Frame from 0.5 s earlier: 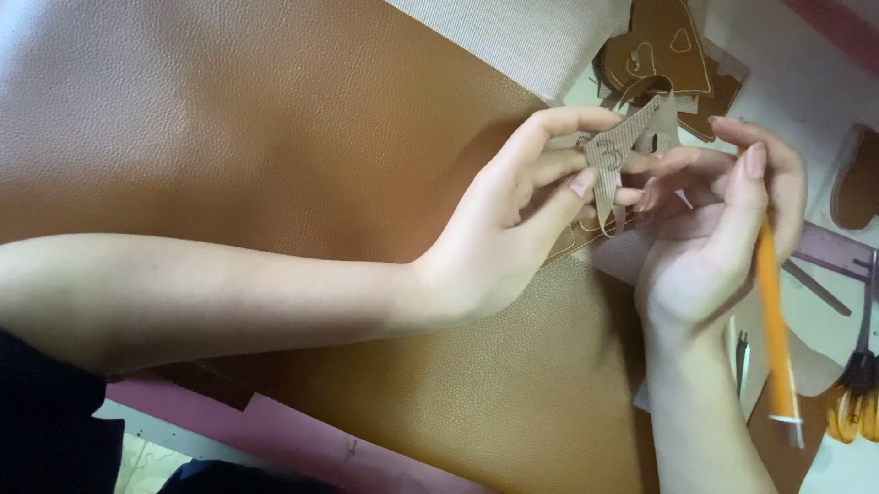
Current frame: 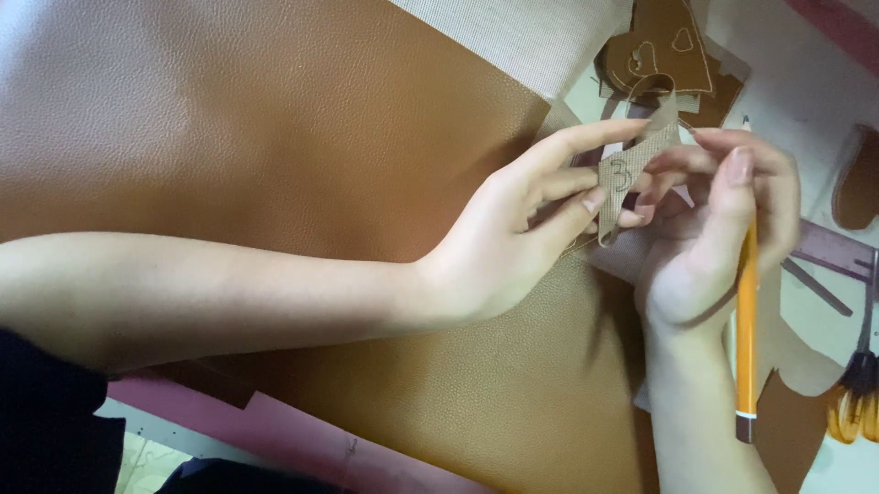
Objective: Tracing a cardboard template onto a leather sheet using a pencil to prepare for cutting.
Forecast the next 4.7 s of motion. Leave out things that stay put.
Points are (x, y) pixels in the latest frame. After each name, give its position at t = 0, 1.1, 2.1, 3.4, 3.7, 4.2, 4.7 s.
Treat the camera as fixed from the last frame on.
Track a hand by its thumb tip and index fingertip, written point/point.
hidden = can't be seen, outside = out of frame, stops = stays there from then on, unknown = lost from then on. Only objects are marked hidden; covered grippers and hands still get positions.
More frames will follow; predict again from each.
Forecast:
small leather scrap with a pencil-marked backing: (629, 167) (636, 223) (632, 212) (612, 146) (600, 140) (598, 148) (610, 149)
orange pencil: (747, 288) (737, 298) (718, 282) (707, 303) (704, 294) (695, 266) (691, 280)
left hand: (602, 195)/(642, 130) (616, 223)/(659, 154) (605, 225)/(652, 158) (591, 177)/(615, 109) (582, 174)/(606, 104) (578, 174)/(588, 106) (583, 174)/(599, 122)
right hand: (734, 158)/(705, 149) (690, 172)/(685, 217) (701, 163)/(684, 179) (624, 214)/(679, 231) (616, 201)/(686, 223) (624, 176)/(699, 205) (628, 187)/(676, 219)

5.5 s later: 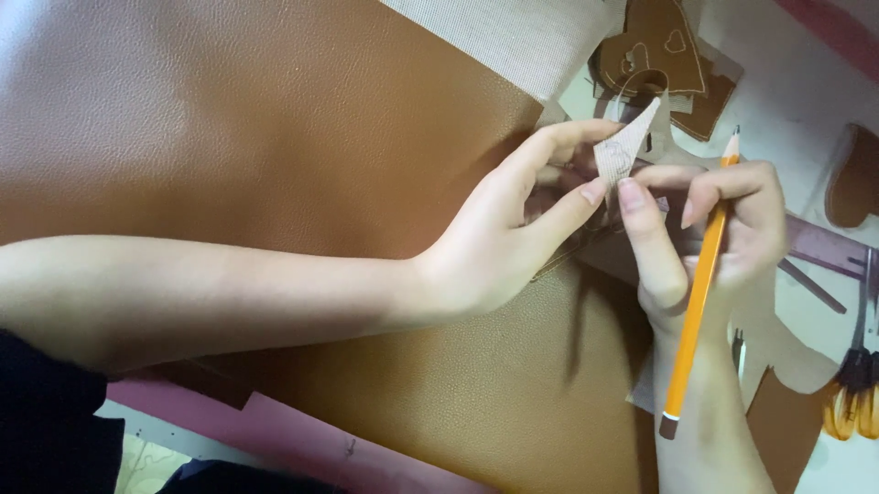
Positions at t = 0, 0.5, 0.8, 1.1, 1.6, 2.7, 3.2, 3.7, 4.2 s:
small leather scrap with a pencil-marked backing: (621, 151) (639, 147) (640, 145) (595, 116) (600, 120) (664, 139) (657, 128) (646, 116) (643, 121)
orange pencil: (702, 281) (707, 282) (759, 288) (774, 150) (791, 105) (783, 71) stops
scissors with orange and black handles: (858, 355) (858, 355) (858, 355) (858, 355) (858, 355) (858, 355) (853, 347) (851, 368) (792, 399)
left hand: (598, 187)/(615, 131) (602, 194)/(620, 180) (598, 179)/(619, 164) (572, 147)/(603, 131) (582, 152)/(602, 151) (612, 181)/(627, 179) (620, 174)/(629, 178) (609, 166)/(618, 173) (606, 169)/(612, 175)
right hand: (630, 185)/(687, 217) (633, 186)/(696, 215) (703, 177)/(808, 165) (783, 193)/outside (768, 156)/outside (845, 399)/(868, 385) (836, 391)/(872, 373) (825, 414)/(876, 399) (849, 451)/outside

